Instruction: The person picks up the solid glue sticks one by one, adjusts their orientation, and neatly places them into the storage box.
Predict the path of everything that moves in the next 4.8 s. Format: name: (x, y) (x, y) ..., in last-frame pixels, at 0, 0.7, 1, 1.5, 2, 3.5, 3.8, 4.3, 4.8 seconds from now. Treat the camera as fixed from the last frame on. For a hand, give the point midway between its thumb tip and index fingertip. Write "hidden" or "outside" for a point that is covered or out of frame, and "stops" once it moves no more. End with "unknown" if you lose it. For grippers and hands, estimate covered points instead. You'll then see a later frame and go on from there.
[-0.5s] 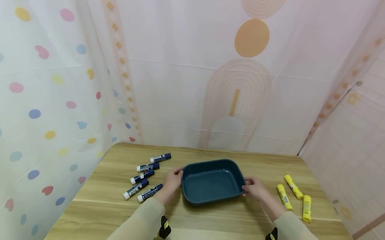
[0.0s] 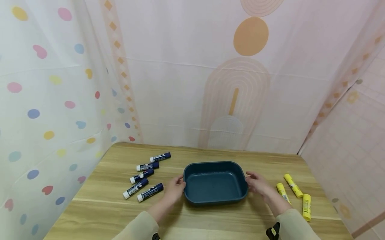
yellow glue stick: (284, 195) (284, 195) (284, 195) (284, 195) (284, 195) (218, 178) (205, 182) (193, 183) (190, 183)
right hand: (235, 175) (235, 176) (236, 176) (265, 178) (271, 187) (208, 171) (195, 176) (184, 177) (182, 178)

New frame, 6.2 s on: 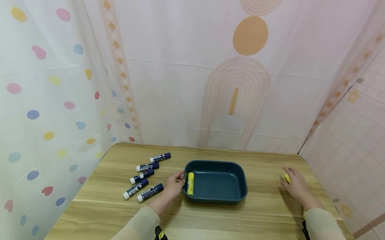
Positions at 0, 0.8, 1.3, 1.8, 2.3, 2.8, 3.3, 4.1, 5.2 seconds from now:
yellow glue stick: (292, 185) (292, 184) (286, 181) (267, 173) (235, 174) (212, 180) (199, 184) stops
right hand: (271, 174) (280, 179) (274, 173) (256, 167) (226, 168) (202, 173) (189, 178) (187, 177) (245, 170)

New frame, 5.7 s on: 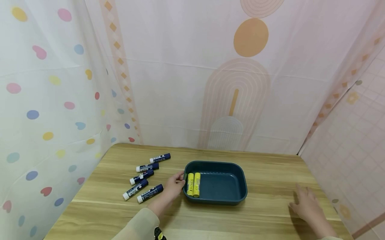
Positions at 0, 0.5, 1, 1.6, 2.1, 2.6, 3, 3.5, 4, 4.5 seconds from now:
yellow glue stick: (302, 205) (301, 205) (299, 202) (282, 188) (255, 177) (228, 177) (214, 182) (204, 185) stops
right hand: (282, 191) (291, 202) (290, 196) (271, 181) (245, 171) (218, 171) (203, 175) (192, 179) (192, 179) (205, 172)

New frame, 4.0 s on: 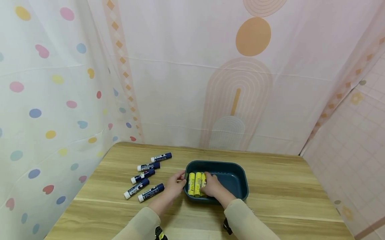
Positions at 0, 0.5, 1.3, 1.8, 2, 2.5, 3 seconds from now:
navy and white glue stick: (152, 193) (152, 193) (152, 193) (152, 192) (152, 192) (159, 186) (171, 178)
left hand: (177, 174) (170, 171) (151, 186) (151, 187) (151, 187) (156, 177) (164, 167)
right hand: (193, 179) (206, 172) (238, 175) (236, 177) stops

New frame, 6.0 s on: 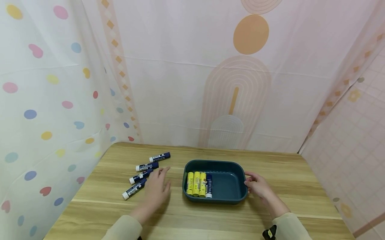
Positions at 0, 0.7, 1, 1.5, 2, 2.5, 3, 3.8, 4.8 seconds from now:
navy and white glue stick: (135, 189) (135, 189) (136, 188) (138, 188) (148, 182) (165, 173) (190, 172) (214, 181) (216, 185)
left hand: (162, 173) (135, 181) (133, 181) (135, 179) (143, 172) (159, 164) (183, 162) (205, 172) (209, 178)

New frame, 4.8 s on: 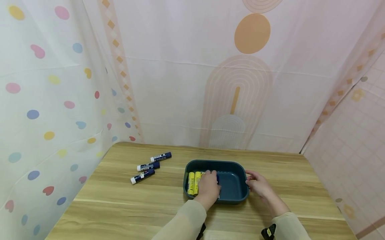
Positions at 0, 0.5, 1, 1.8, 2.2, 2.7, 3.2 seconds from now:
navy and white glue stick: (143, 177) (143, 177) (143, 177) (143, 177) (144, 176) (145, 176) (152, 173)
left hand: (210, 178) (208, 170) (174, 161) (143, 171) (141, 171) (141, 172) (146, 166)

